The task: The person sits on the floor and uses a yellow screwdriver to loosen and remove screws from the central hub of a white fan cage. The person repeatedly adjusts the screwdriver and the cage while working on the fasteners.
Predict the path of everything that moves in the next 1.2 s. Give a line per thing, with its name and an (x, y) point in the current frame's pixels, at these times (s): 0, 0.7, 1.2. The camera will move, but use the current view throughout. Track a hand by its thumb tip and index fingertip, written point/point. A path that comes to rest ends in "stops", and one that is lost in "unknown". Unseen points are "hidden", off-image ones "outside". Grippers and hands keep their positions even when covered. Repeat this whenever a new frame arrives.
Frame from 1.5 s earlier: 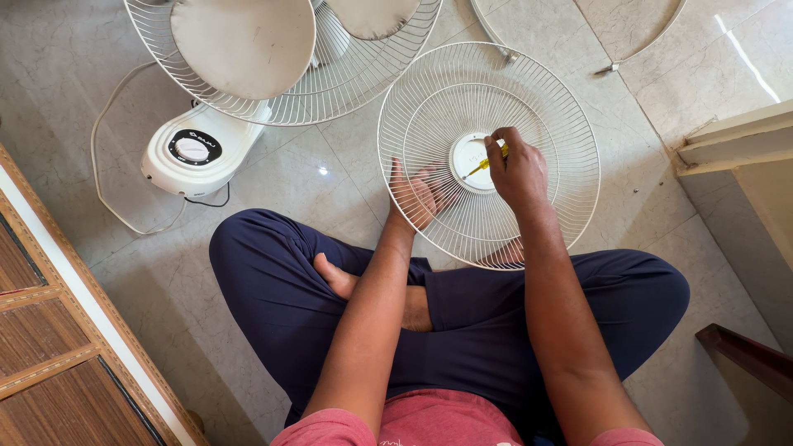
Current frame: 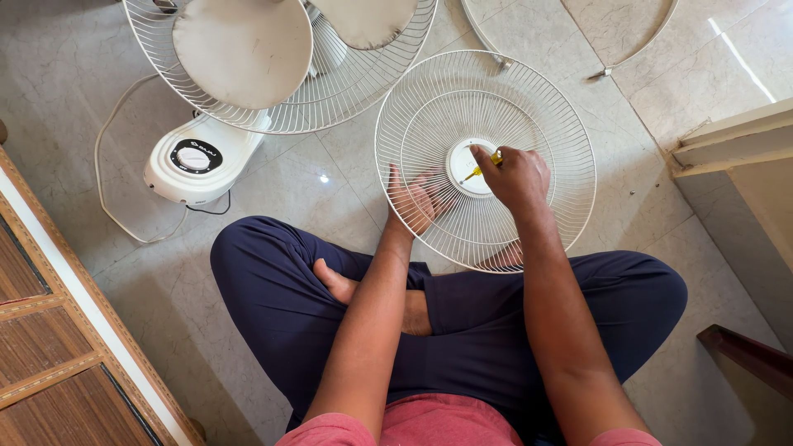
yellow screwdriver: (486, 166) (559, 139) (564, 145)
left hand: (389, 163)/(438, 168) (370, 159)/(405, 158) (422, 218)/(422, 214)
right hand: (476, 153)/(498, 174) (578, 123)/(570, 136) (586, 129)/(574, 142)

